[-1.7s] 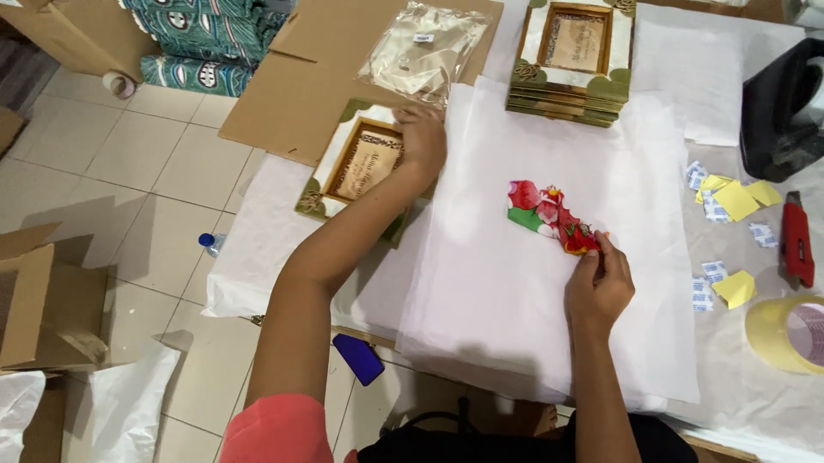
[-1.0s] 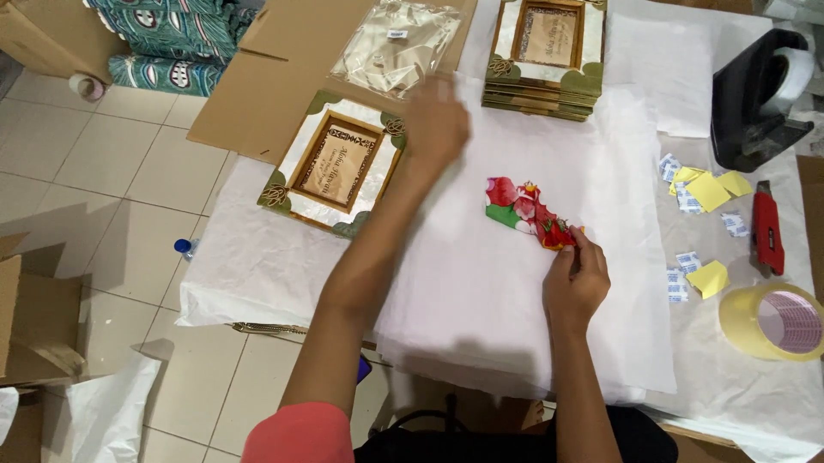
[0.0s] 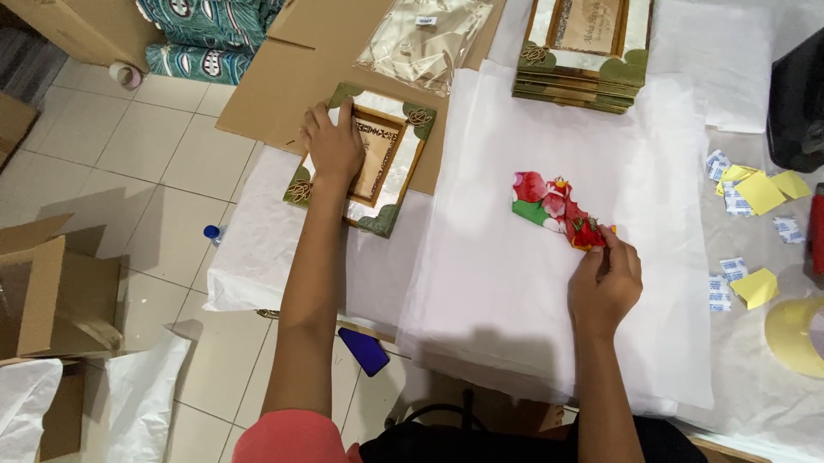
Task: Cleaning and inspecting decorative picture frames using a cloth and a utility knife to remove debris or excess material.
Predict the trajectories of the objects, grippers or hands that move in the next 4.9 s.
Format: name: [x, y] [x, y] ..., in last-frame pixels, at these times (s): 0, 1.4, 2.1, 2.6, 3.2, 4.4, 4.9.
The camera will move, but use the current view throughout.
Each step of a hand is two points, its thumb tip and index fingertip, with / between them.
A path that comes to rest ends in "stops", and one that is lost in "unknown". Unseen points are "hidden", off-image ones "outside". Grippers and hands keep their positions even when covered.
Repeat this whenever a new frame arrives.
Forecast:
white picture frame with green corners: [587, 22] [587, 22] [587, 22] [587, 22] [601, 19] [576, 221] [582, 212]
red floral cloth: [558, 210] [559, 210] [561, 209] [560, 210] [559, 208] [629, 280] [595, 259]
left hand: [354, 120]/[350, 103] [354, 120]/[347, 97] [542, 73]/[485, 84] [546, 54]/[509, 68] [545, 57]/[537, 72] [511, 150]/[514, 155] [509, 145]/[513, 145]
right hand: [602, 251]/[603, 230] [601, 250]/[602, 230] [605, 249]/[601, 227] [603, 249]/[601, 225] [599, 248]/[598, 226] [645, 277]/[657, 270] [586, 272]/[594, 250]

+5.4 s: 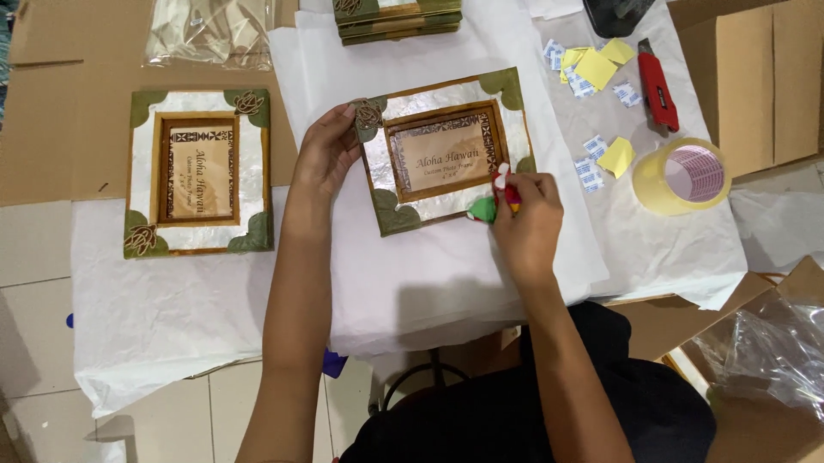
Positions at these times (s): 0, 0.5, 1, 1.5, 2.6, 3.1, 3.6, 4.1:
red floral cloth: [497, 197] [431, 205] [408, 200] [476, 207] [394, 198] [450, 203] [410, 194] [411, 186]
right hand: [506, 194]/[507, 184] [440, 224]/[433, 208] [409, 224]/[402, 212] [471, 198]/[471, 184] [386, 243]/[368, 214] [469, 203]/[451, 197] [421, 221]/[406, 196] [428, 227]/[413, 197]

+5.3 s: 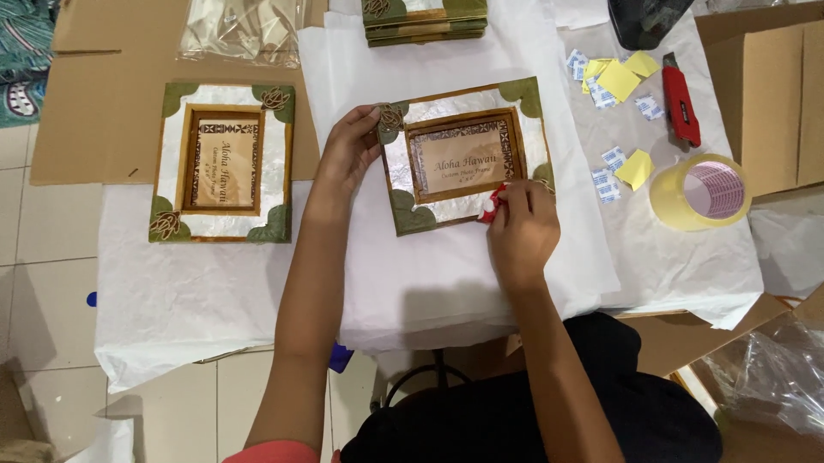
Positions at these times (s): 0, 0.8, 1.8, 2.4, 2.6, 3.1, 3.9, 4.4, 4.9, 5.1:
white picture frame with green corners: [466, 156] [463, 153] [460, 154] [462, 155] [461, 155] [460, 154] [457, 160] [440, 171] stops
red floral cloth: [494, 205] [509, 182] [515, 186] [456, 195] [516, 185] [472, 194] [428, 215] [509, 202] [518, 189] [509, 182]
left hand: [379, 109]/[380, 109] [378, 105]/[378, 106] [371, 109]/[382, 102] [373, 109]/[383, 102] [373, 110]/[383, 105] [371, 103]/[383, 108] [369, 94]/[403, 104] [368, 93]/[398, 100] [350, 85]/[406, 95] [345, 85]/[405, 96]
right hand: [511, 195]/[501, 200] [505, 196]/[500, 187] [517, 197]/[513, 186] [460, 218]/[454, 210] [523, 193]/[516, 189] [466, 212]/[461, 203] [429, 226]/[420, 222] [518, 218]/[505, 196] [529, 202]/[515, 182] [511, 198]/[501, 180]

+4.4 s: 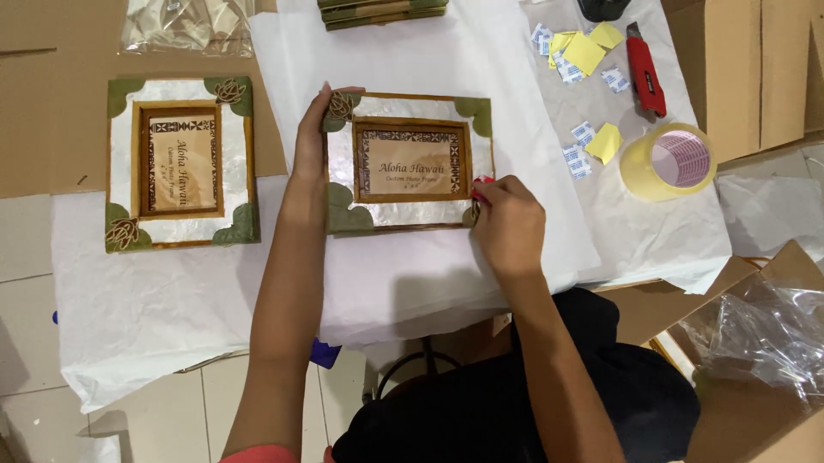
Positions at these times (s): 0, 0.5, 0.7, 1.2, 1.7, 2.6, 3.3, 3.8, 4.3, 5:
white picture frame with green corners: [409, 161] [412, 162] [412, 162] [421, 170] [419, 169] [423, 171] stops
red floral cloth: [482, 188] [489, 174] [479, 168] [489, 164] [489, 198] [497, 196] [515, 190] [517, 192] [517, 168] [514, 158]
left hand: [327, 84]/[360, 90] [306, 76]/[368, 84] [301, 76]/[367, 85] [321, 81]/[373, 91] [325, 80]/[374, 91] [332, 80]/[379, 95] [331, 78]/[371, 94] stops
right hand: [492, 203]/[477, 182] [501, 186]/[486, 167] [483, 184]/[472, 167] [495, 175]/[485, 164] [500, 211]/[484, 200] [503, 204]/[490, 195] [524, 193]/[501, 178] [529, 196]/[505, 188] [525, 172]/[511, 154] [520, 165]/[504, 146]

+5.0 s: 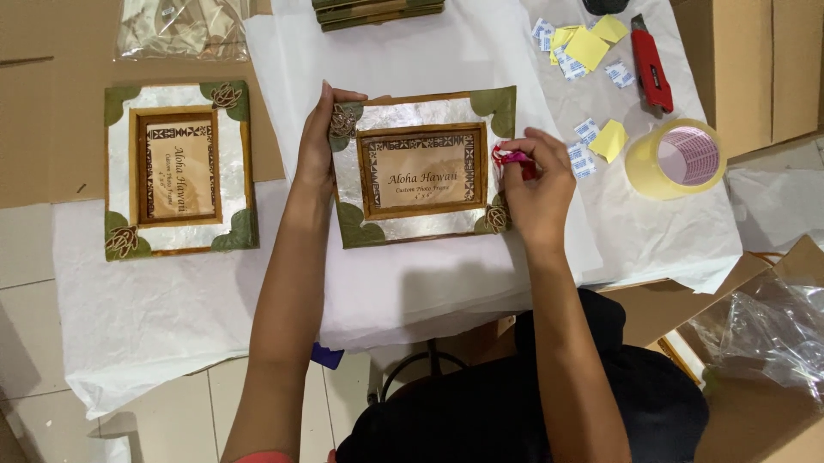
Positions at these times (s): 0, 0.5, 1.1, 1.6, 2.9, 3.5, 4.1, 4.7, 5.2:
white picture frame with green corners: [422, 168] [427, 187] [428, 189] [430, 193] stops
red floral cloth: [512, 159] [545, 149] [497, 158] [487, 126] [495, 131] [433, 146] [462, 145] [441, 144] [455, 145]
left hand: [326, 85]/[362, 99] [342, 92]/[390, 110] [352, 96]/[393, 113] [350, 101]/[394, 118] [351, 103]/[391, 120] [347, 96]/[395, 120] [347, 100]/[394, 121] [354, 95]/[399, 117] [347, 97]/[394, 121]
right hand: [519, 167]/[503, 147] [547, 157]/[547, 133] [509, 170]/[497, 147] [456, 159]/[463, 118] [459, 162]/[481, 122] [392, 197]/[400, 142] [420, 183]/[448, 127] [414, 185]/[433, 131] [416, 185]/[440, 132]

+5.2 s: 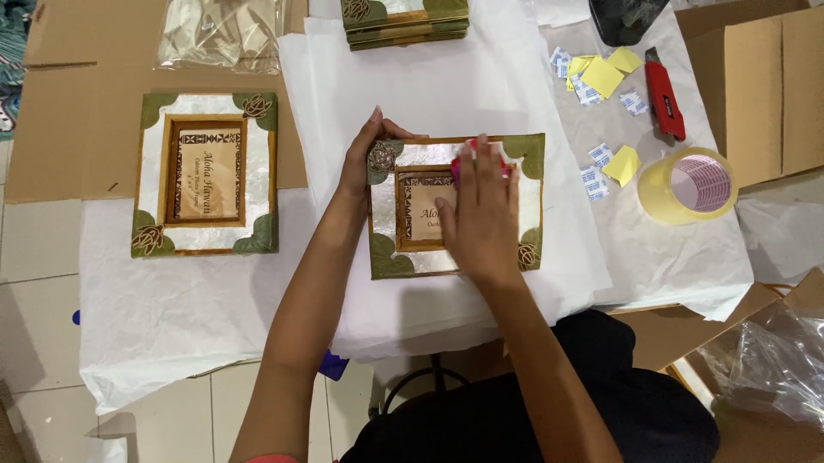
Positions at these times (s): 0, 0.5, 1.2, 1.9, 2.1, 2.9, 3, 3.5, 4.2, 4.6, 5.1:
red floral cloth: [478, 161] [436, 170] [482, 162] [448, 168] [471, 165] [434, 166] [438, 168] [475, 159] [428, 166] [487, 158] [456, 153]
right hand: [438, 197]/[464, 147] [409, 208]/[413, 158] [433, 192]/[467, 148] [407, 207]/[426, 156] [431, 196]/[453, 150] [401, 208]/[402, 162] [407, 204]/[412, 159] [432, 187]/[451, 143] [400, 207]/[402, 161] [453, 182]/[471, 144] [420, 187]/[435, 139]

